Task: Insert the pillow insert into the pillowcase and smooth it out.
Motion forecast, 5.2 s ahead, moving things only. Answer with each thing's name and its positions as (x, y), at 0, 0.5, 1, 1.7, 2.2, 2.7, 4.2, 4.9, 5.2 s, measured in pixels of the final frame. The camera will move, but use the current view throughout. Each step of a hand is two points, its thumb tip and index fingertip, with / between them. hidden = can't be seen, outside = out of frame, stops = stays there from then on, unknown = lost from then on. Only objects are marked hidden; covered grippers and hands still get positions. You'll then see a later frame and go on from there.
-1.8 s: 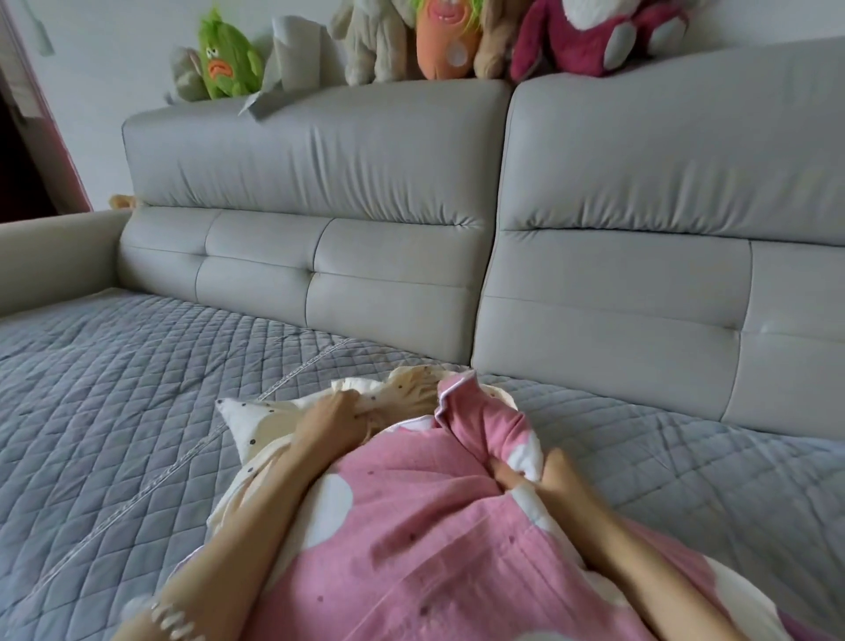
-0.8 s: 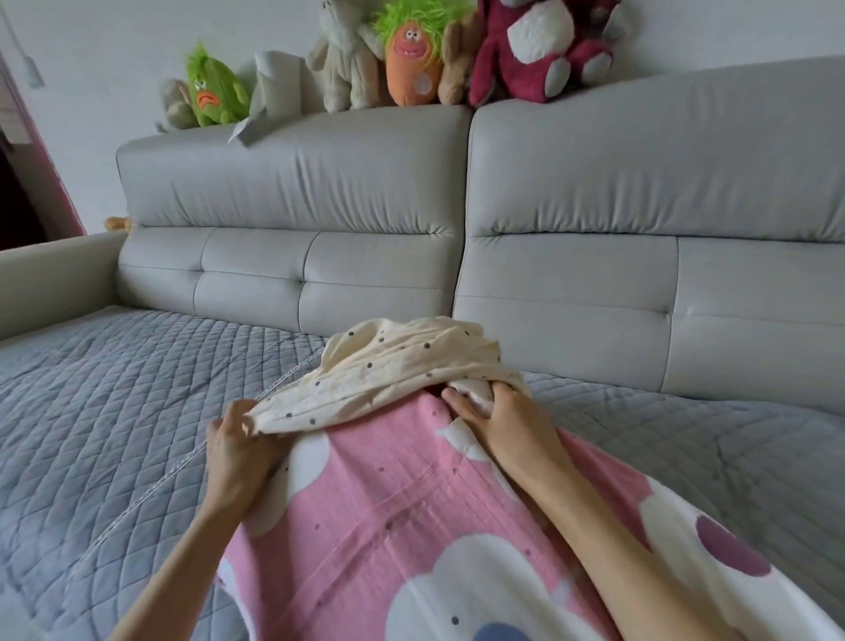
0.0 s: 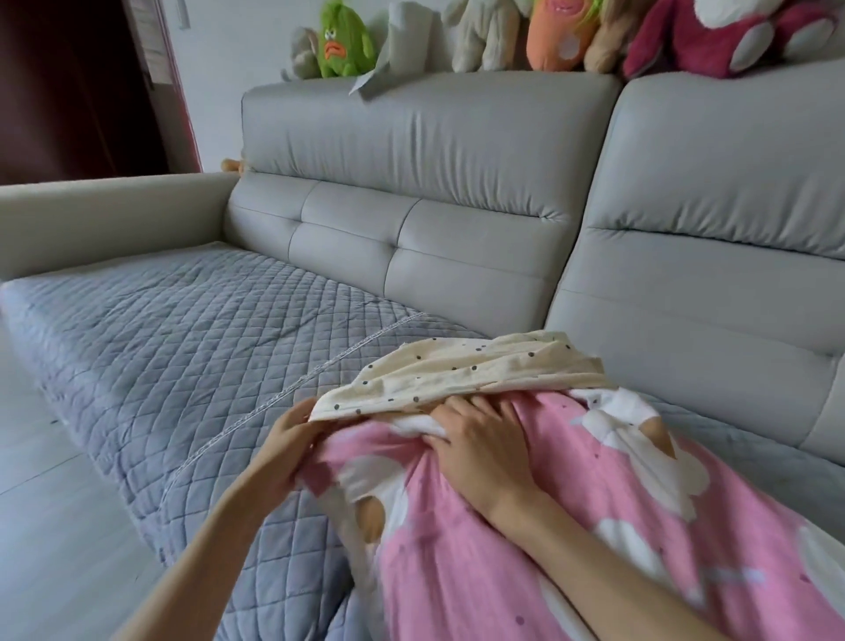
pink floral pillow insert: (568, 515) (611, 550) (660, 601) (632, 584) (575, 541) (605, 523) (605, 539) (642, 577) (639, 568)
cream polka-dot pillowcase: (456, 370) (465, 390) (472, 429) (469, 368) (450, 358) (537, 344) (474, 368) (553, 361) (662, 338)
left hand: (351, 427)/(351, 409) (353, 450)/(342, 431) (435, 532)/(437, 513) (351, 383)/(359, 384) (325, 367)/(344, 371) (472, 347)/(501, 331) (562, 360)/(567, 323) (651, 382)/(671, 348) (632, 297)/(641, 281)
right hand: (423, 438)/(438, 437) (425, 432)/(453, 413) (420, 504)/(424, 463) (368, 439)/(398, 408) (350, 435)/(332, 415) (429, 376)/(424, 371) (644, 398)/(645, 412) (651, 416)/(649, 400) (645, 433)/(628, 405)

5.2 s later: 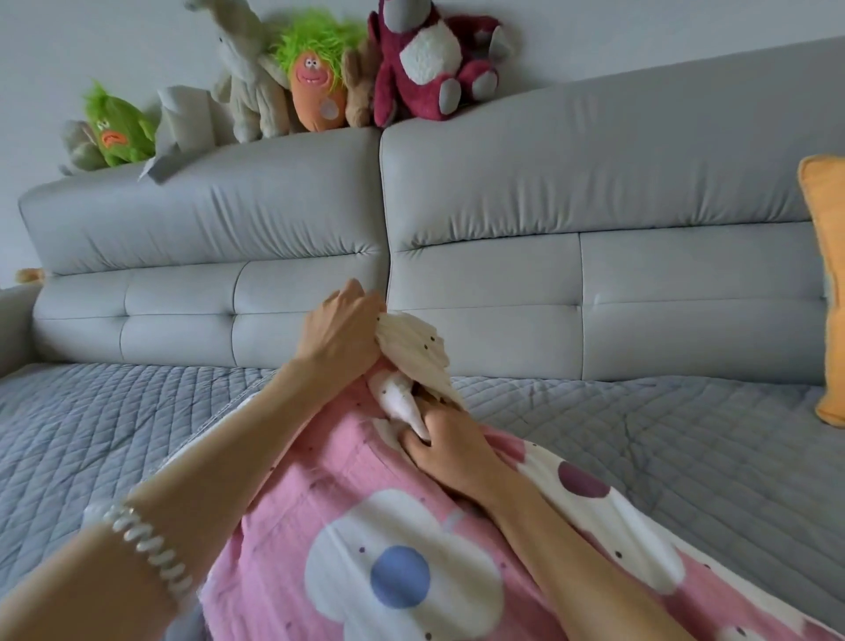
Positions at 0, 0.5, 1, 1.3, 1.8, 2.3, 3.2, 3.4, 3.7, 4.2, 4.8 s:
pink floral pillow insert: (422, 535) (409, 531) (413, 531) (408, 524) (422, 530) (422, 540) (439, 594) (422, 595) (438, 546) (459, 539) (486, 498)
cream polka-dot pillowcase: (403, 344) (411, 339) (340, 346) (400, 334) (331, 368) (376, 361) (344, 425) (347, 416) (336, 401) (348, 394) (392, 337)
left hand: (367, 320)/(376, 304) (378, 309)/(386, 318) (425, 353)/(459, 342) (361, 292)/(370, 281) (443, 367)/(457, 362) (320, 370)/(330, 343) (201, 554)/(181, 521) (202, 514)/(214, 510) (203, 448)/(223, 422) (238, 485)/(233, 471) (395, 421)/(396, 401)
right hand: (401, 425)/(399, 404) (360, 408)/(375, 357) (419, 360)/(415, 357) (339, 407)/(344, 394) (424, 389)/(394, 400) (364, 418)/(373, 384) (399, 439)/(425, 457) (351, 468)/(392, 467) (232, 552)/(297, 443) (352, 453)/(343, 438) (486, 329)/(491, 315)

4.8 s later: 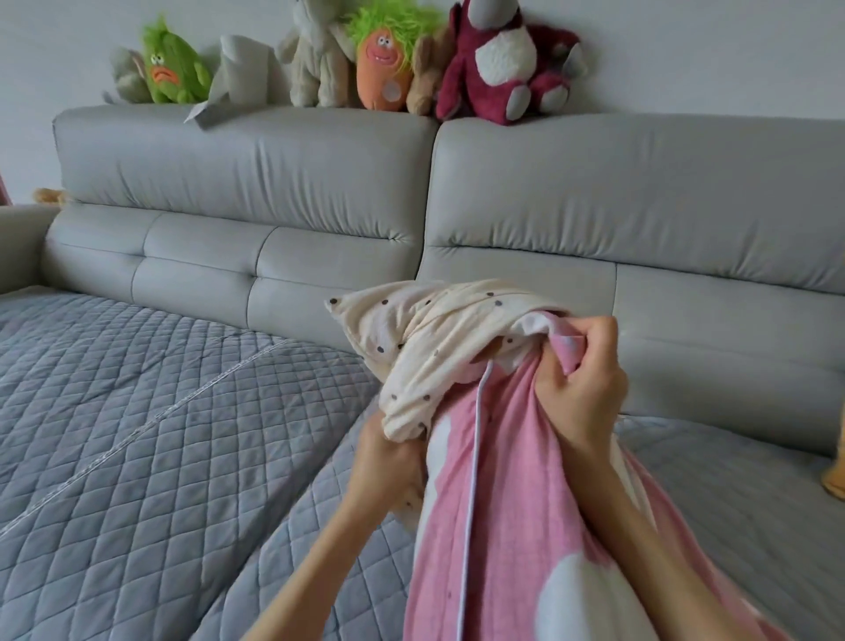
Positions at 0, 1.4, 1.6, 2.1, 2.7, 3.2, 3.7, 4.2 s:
pink floral pillow insert: (535, 509) (426, 492) (422, 495) (466, 516) (525, 578) outside outside (651, 601)
cream polka-dot pillowcase: (442, 330) (383, 391) (385, 402) (403, 383) (445, 407) (435, 413) (405, 414) (598, 411)
left hand: (431, 415)/(436, 395) (315, 347)/(315, 353) (312, 388)/(314, 395) (453, 413)/(444, 368) (599, 475)/(608, 455) (296, 472)/(284, 468) (352, 478)/(355, 472) (484, 477)/(483, 484)
right hand: (560, 342)/(568, 329) (464, 307)/(476, 330) (459, 325)/(471, 343) (543, 426)/(520, 439) (580, 483)/(561, 466) (428, 621)/(451, 540) (503, 475)/(498, 482) (569, 526)/(571, 478)

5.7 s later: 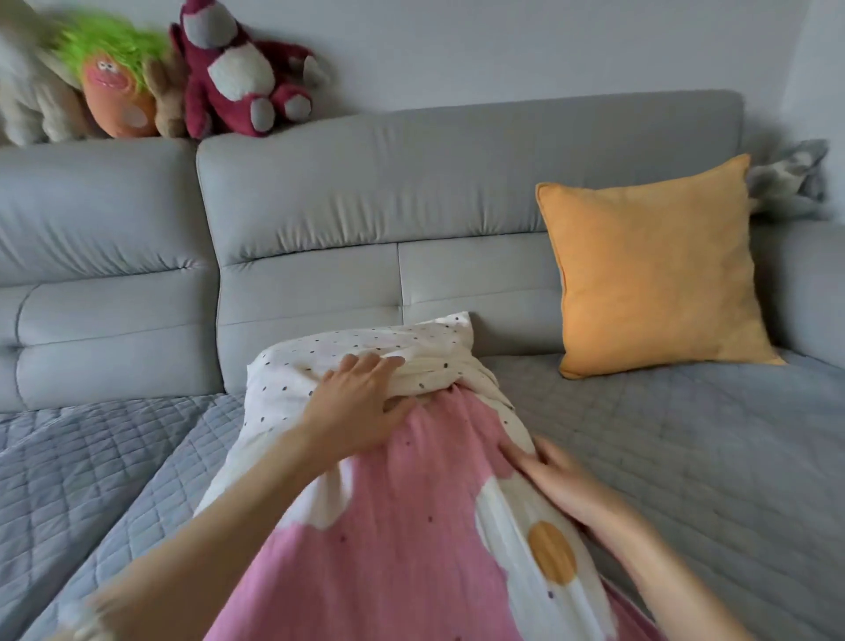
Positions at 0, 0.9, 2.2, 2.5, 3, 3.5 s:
pink floral pillow insert: (416, 515) (437, 580) (428, 636) (411, 625) outside outside
cream polka-dot pillowcase: (363, 370) (411, 403) (393, 421) (371, 410) (363, 462) (369, 449)
left hand: (424, 396)/(405, 351) (545, 474)/(542, 446) (441, 478)/(447, 426) (401, 464)/(402, 449) (194, 600)/(175, 607) (180, 588)/(190, 572)
right hand: (496, 441)/(492, 432) (535, 443)/(537, 437) (519, 511)/(545, 516) (451, 461)/(463, 468) (385, 580)/(426, 542) outside

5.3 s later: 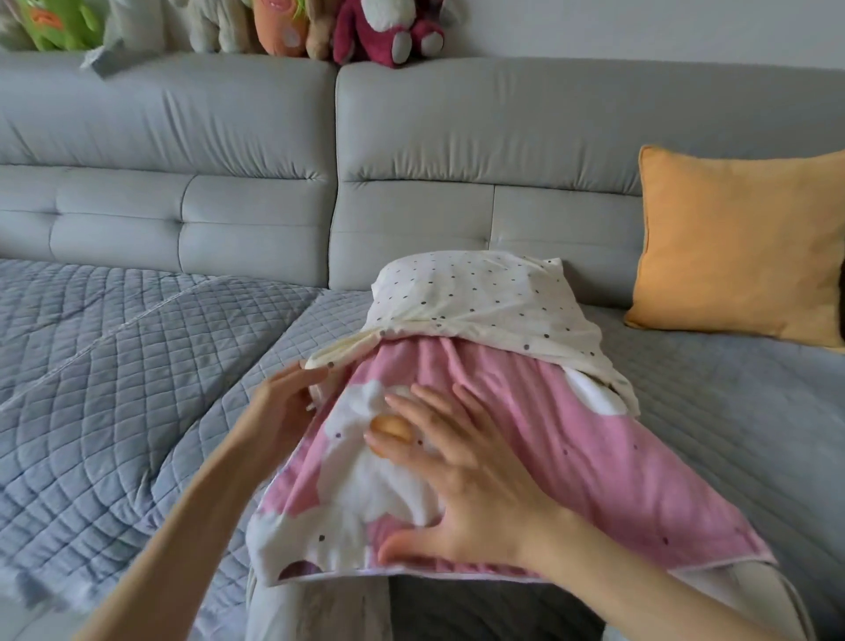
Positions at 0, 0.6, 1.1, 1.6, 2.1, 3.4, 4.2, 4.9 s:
pink floral pillow insert: (488, 443) (537, 472) (586, 506) (620, 505) (543, 331) (585, 501) (612, 529) (663, 524)
cream polka-dot pillowcase: (475, 307) (477, 352) (485, 351) (485, 370) (513, 396) (519, 400) (552, 423) (558, 422)
left hand: (344, 378)/(348, 380) (408, 491)/(342, 489) (597, 425)/(628, 408) (601, 528)/(584, 435) (524, 238)/(537, 235) (680, 561)/(705, 526) (819, 612)/(782, 619) (611, 600)/(566, 598)
right hand: (375, 533)/(369, 427) (459, 438)/(456, 434) (591, 380)/(590, 382) (663, 416)/(662, 423) (679, 378)/(684, 374) (775, 482)/(796, 441) (800, 495)/(718, 497) (719, 549)/(755, 591)

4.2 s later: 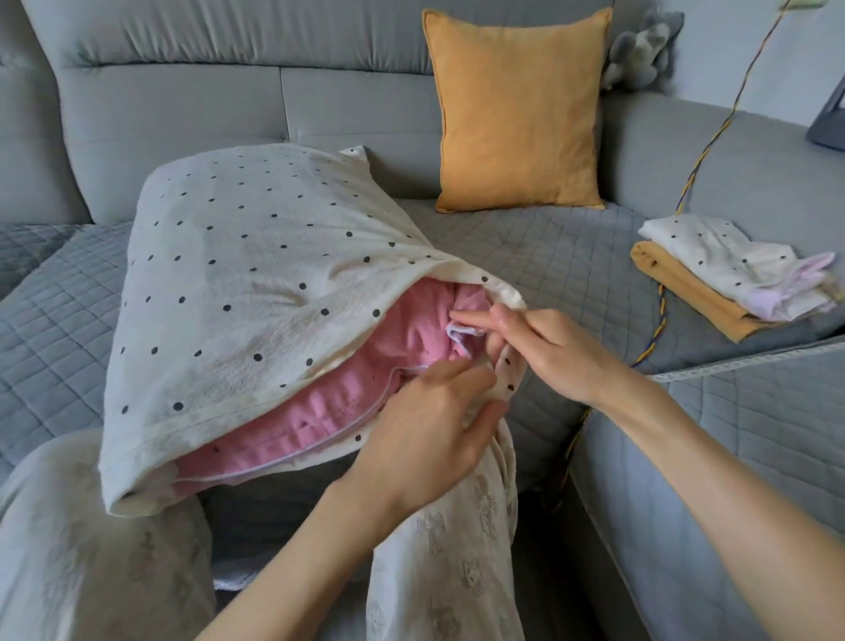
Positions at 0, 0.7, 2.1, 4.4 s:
pink floral pillow insert: (350, 383) (375, 362) (208, 370) (126, 427)
cream polka-dot pillowcase: (271, 297) (258, 291) (187, 268) (155, 305)
left hand: (502, 394)/(475, 409) (323, 443)/(310, 458) outside/(25, 440) outside
right hand: (491, 307)/(449, 331) (406, 367)/(459, 395) (201, 350)/(209, 372) (94, 497)/(181, 519)

